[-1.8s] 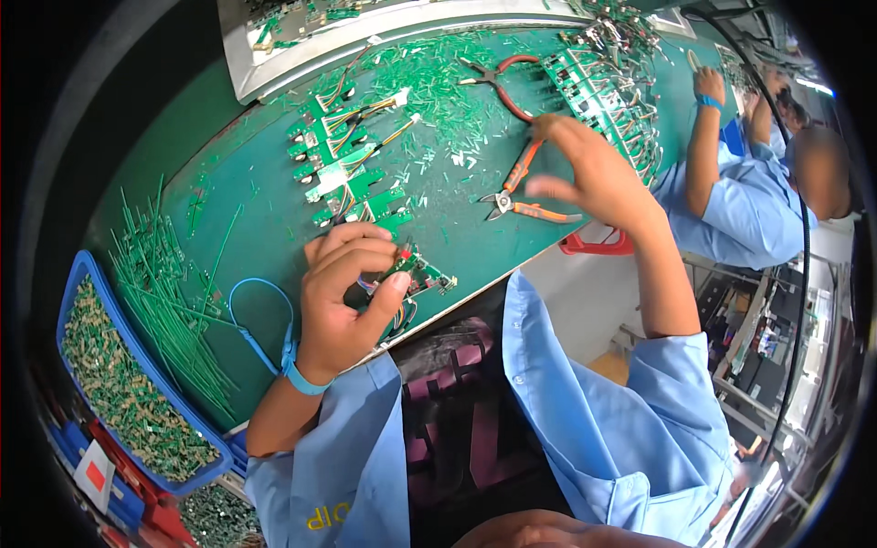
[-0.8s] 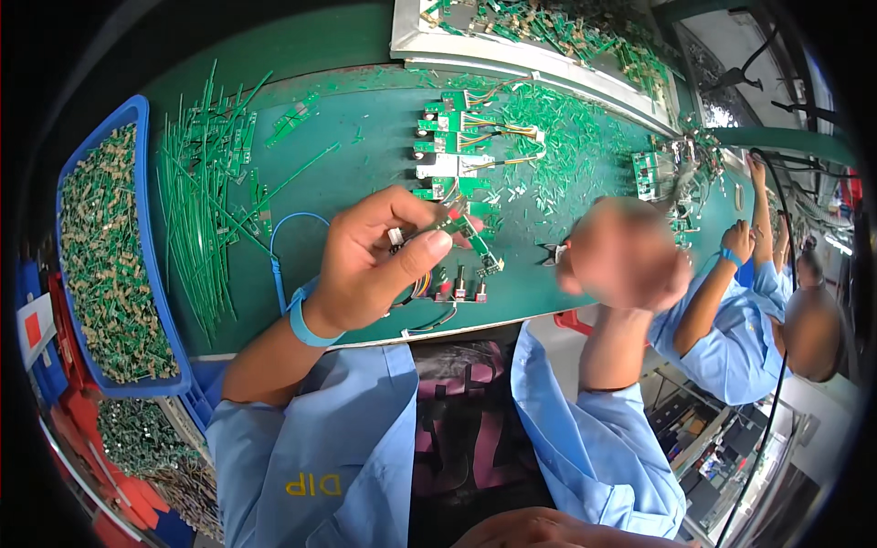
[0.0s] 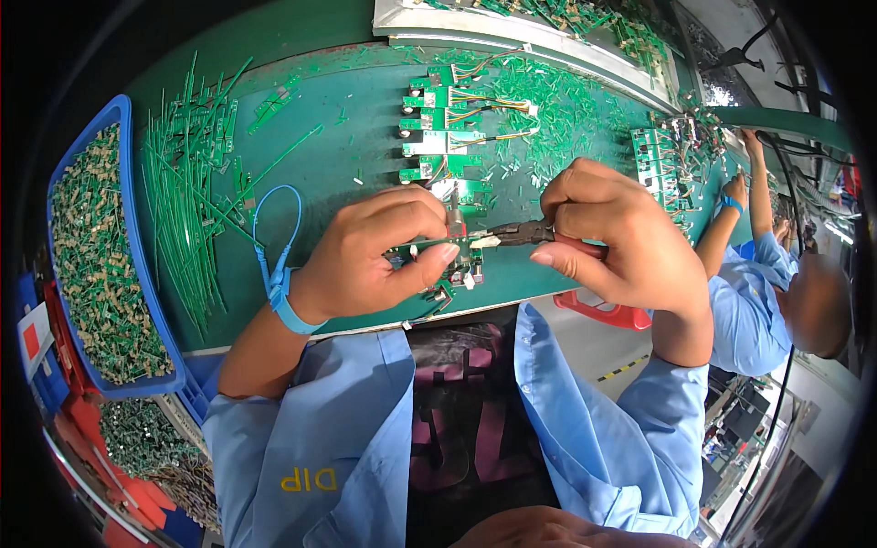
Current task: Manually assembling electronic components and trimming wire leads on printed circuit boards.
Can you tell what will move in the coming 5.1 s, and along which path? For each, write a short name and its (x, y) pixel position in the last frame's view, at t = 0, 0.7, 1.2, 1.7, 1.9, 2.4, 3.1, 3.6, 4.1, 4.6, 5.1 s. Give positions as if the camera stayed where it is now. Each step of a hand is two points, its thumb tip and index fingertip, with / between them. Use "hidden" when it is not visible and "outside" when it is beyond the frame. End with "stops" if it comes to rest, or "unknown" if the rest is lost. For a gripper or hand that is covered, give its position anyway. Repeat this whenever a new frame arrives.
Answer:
red-handled pliers: (537, 233) (605, 22) (599, 137) stops
small green circuit board with wires: (433, 247) (405, 219) (399, 233) (395, 245) (397, 221) (360, 233) (303, 256) (354, 301) (376, 272) (370, 272) (407, 321)
small green circuit board with wires: hidden hidden hidden (469, 270) (476, 262) (471, 266) (394, 270) (457, 286) (438, 250) (469, 253) (464, 243)
green circuit board with potentiometers: (447, 282) (447, 282) (447, 282) (447, 282) (447, 282) (447, 282) (447, 282) (447, 282) (447, 282) (447, 282) (459, 305)
left hand: (440, 250)/(436, 243) (424, 224)/(414, 219) (433, 295)/(457, 266) (396, 269)/(392, 214) (394, 252)/(385, 192) (347, 266)/(346, 203) (322, 269)/(299, 229) (335, 314)/(347, 272) (374, 292)/(368, 252) (375, 293)/(363, 248) (397, 301)/(422, 272)
right hand: (543, 251)/(579, 247) (601, 32)/(621, 54) (528, 251)/(530, 221) (474, 285)/(466, 261) (468, 272)/(468, 243) (442, 282)/(458, 235) (402, 292)/(394, 270) (399, 326)/(399, 326) (418, 269)/(421, 240) (473, 278)/(473, 250) (470, 241)/(478, 219)

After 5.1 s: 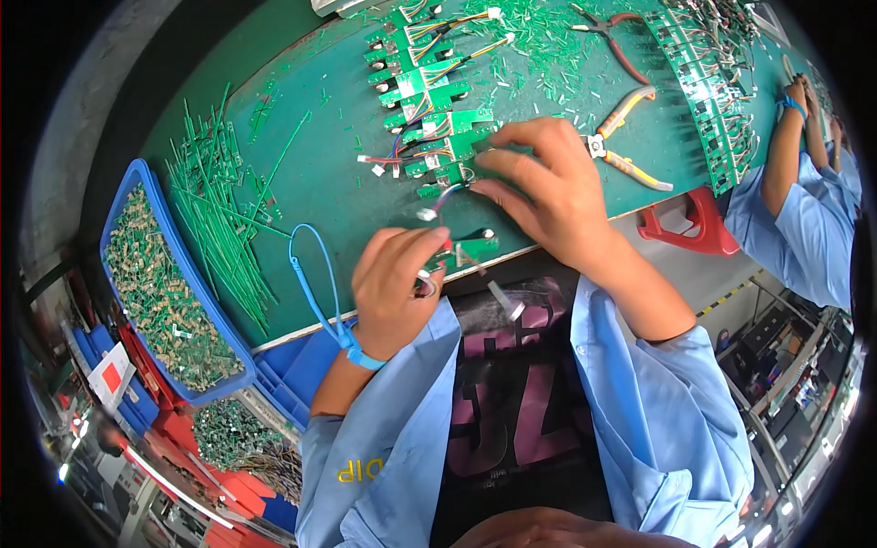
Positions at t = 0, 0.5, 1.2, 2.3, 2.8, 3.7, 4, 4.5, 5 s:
orange-handled cutters: (612, 141) (612, 141) (612, 141) (554, 167) (552, 206) (562, 69) (563, 101) (488, 60) (502, 60)
small green circuit board with wires: (426, 278) (425, 242) (461, 247) (472, 229) stops
small green circuit board with wires: (449, 178) (470, 163) stops
green circuit board with potentiometers: (466, 249) (472, 212) (483, 198) stops
left hand: (436, 259)/(443, 223) (436, 239)/(425, 203) (459, 252)/(462, 211) (452, 233)/(466, 179) (466, 222)/(478, 175) (476, 223)/(476, 175) (481, 243)/(472, 186) (383, 36)/(391, 15) (422, 25)/(430, 27)
right hand: (490, 178)/(484, 150) (499, 221)/(489, 202) (558, 185)/(564, 136) (591, 180)/(597, 165) (598, 233)/(603, 212) (602, 90)/(607, 65) (579, 112)/(570, 119) (507, 68)/(489, 85) (519, 72)/(495, 76)

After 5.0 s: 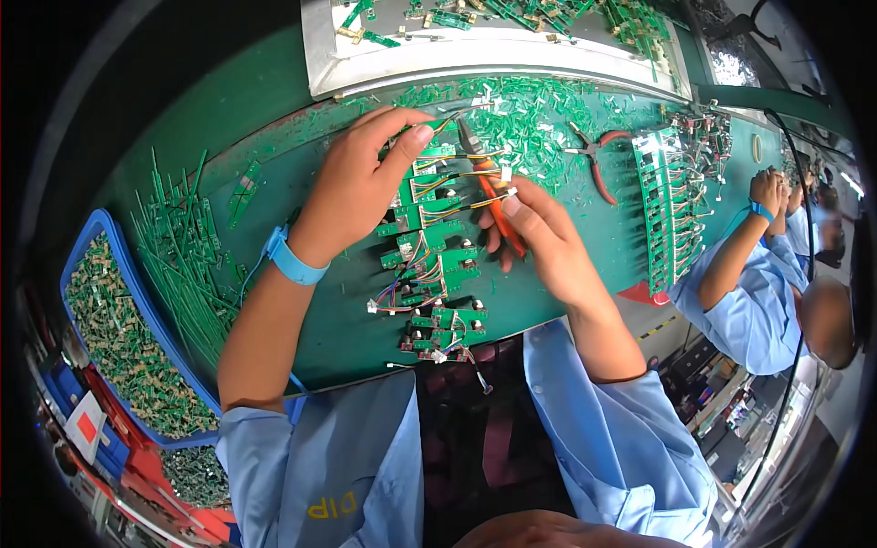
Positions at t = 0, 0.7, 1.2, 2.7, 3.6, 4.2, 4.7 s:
orange-handled cutters: (491, 185) (484, 182) (496, 188) (496, 270) (504, 319) (500, 308) (501, 310)
left hand: (423, 137)/(427, 131) (427, 134)/(429, 128) (427, 138)/(427, 122) (385, 261)/(384, 252) (400, 317)/(386, 295) (399, 301)/(384, 282) (415, 317)/(395, 288)
right hand: (505, 201)/(478, 192) (499, 200)/(477, 202) (504, 218)/(489, 211) (503, 294)/(480, 268) (505, 342)/(489, 313) (504, 336)/(493, 302) (505, 340)/(497, 307)

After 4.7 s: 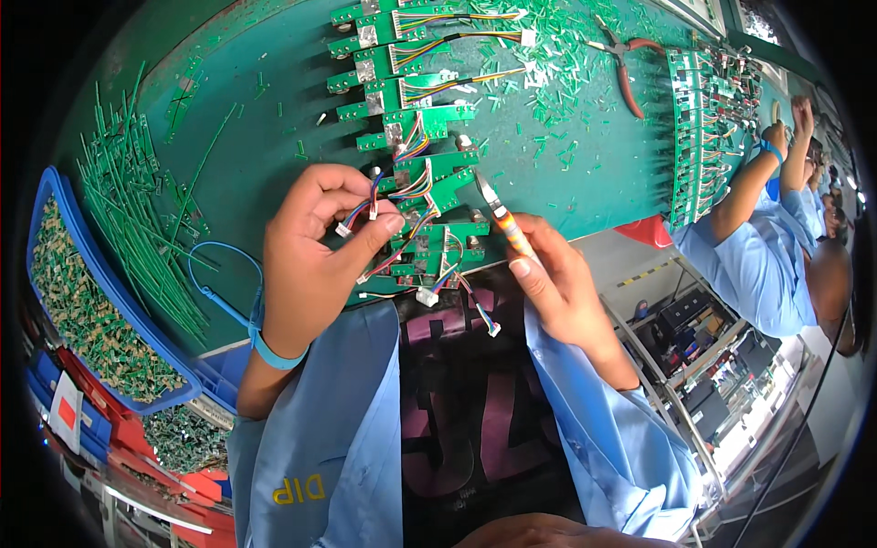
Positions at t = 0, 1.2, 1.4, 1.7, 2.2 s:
orange-handled cutters: (506, 222) (518, 231) (545, 237) (504, 249) (526, 240)
green circuit board with potentiometers: (449, 237) (449, 237) (449, 237) (443, 229) (436, 209)
left hand: (392, 231)/(366, 194) (380, 233)/(358, 194) (330, 264)/(305, 234) (381, 281)/(380, 261) (399, 282)/(394, 268)
right hand: (507, 264)/(497, 223) (511, 272)/(507, 232) (515, 278)/(517, 231) (490, 301)/(487, 239) (508, 296)/(504, 231)

